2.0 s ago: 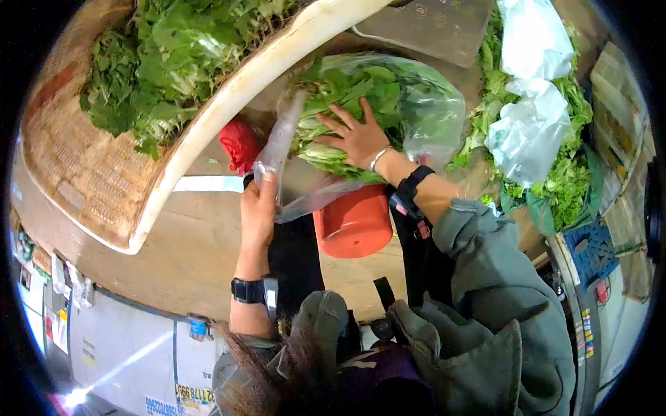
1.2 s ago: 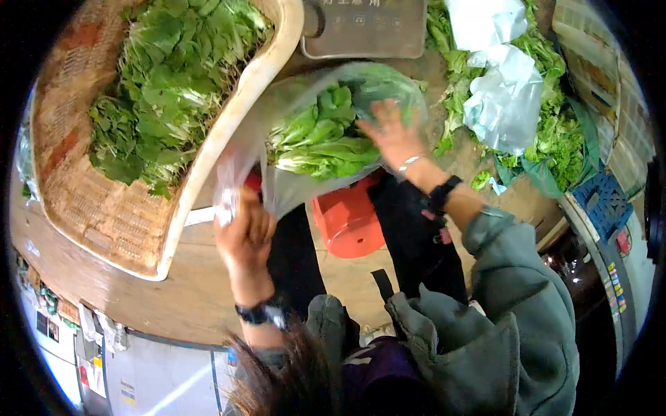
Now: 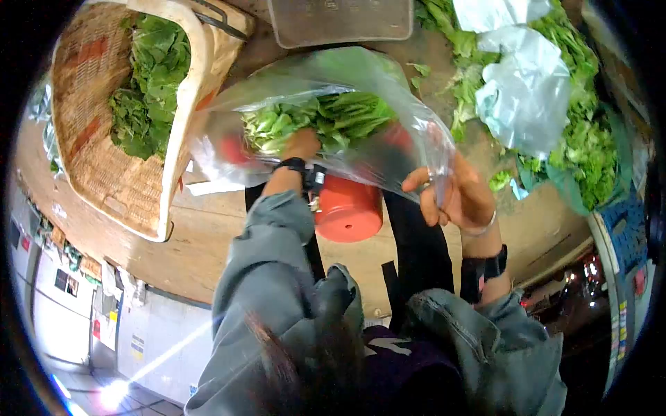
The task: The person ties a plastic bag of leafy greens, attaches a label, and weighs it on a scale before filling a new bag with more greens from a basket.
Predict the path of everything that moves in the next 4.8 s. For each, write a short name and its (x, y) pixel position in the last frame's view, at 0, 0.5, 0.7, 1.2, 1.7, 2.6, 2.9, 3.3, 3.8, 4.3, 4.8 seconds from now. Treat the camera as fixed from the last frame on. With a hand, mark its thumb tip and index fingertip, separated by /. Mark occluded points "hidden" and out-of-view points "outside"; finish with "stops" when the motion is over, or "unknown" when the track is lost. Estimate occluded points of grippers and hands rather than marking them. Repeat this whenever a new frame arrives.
clear plastic bag of greens: (325, 125) (276, 137) (256, 156) stops
bunch of leafy greens: hidden hidden hidden (122, 112) (138, 118) (143, 117) (134, 121) (146, 113) (147, 123) (113, 140) (106, 189)
left hand: (320, 139)/(313, 134) (248, 216)/(257, 200) (74, 143)/(87, 122) (133, 119)/(134, 127) (129, 131)/(132, 143) (124, 134)/(128, 139) (119, 132)/(125, 135) (122, 127)/(124, 126) (107, 149)/(121, 141) (93, 162)/(100, 152) (81, 193)/(89, 182)
right hand: (471, 172)/(430, 127) (416, 170)/(414, 135) (240, 83)/(259, 33) (145, 96)/(155, 87) (133, 93)/(127, 97) (148, 78)/(143, 74) (130, 101)/(124, 101) (134, 94)/(136, 94) (151, 83)/(141, 88) (95, 140)/(101, 127) (82, 158)/(94, 156)

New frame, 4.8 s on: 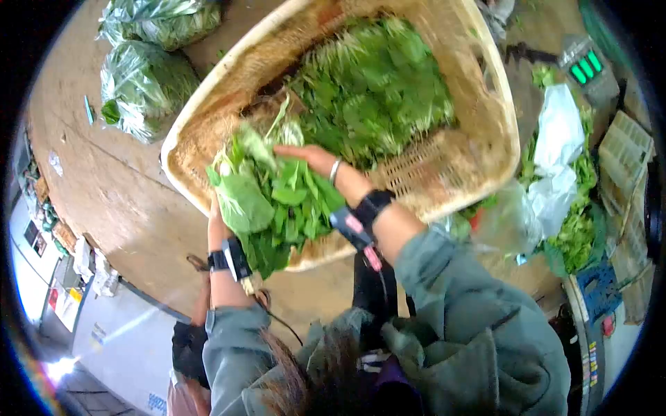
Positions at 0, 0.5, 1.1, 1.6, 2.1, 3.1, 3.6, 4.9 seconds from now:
clear plastic bag of greens: (484, 222) (484, 222) (484, 222) (484, 222) (525, 215) (496, 207) (480, 206) hidden
bunch of leafy greens: (271, 192) (373, 249) (491, 218) (476, 187) (480, 190) (483, 193) (445, 191) hidden
left hand: (228, 183)/(243, 173) (349, 283)/(342, 251) (518, 201)/(504, 199) (492, 218)/(506, 186) (486, 205)/(501, 174) (445, 211)/(455, 188) (433, 261)/(432, 261) (279, 164)/(262, 162)
right hand: (280, 141)/(276, 145) (427, 270)/(419, 215) (507, 230)/(501, 217) (480, 202)/(466, 200) (530, 204)/(524, 205) (497, 212)/(501, 195) (485, 198)/(476, 186) (269, 141)/(292, 156)

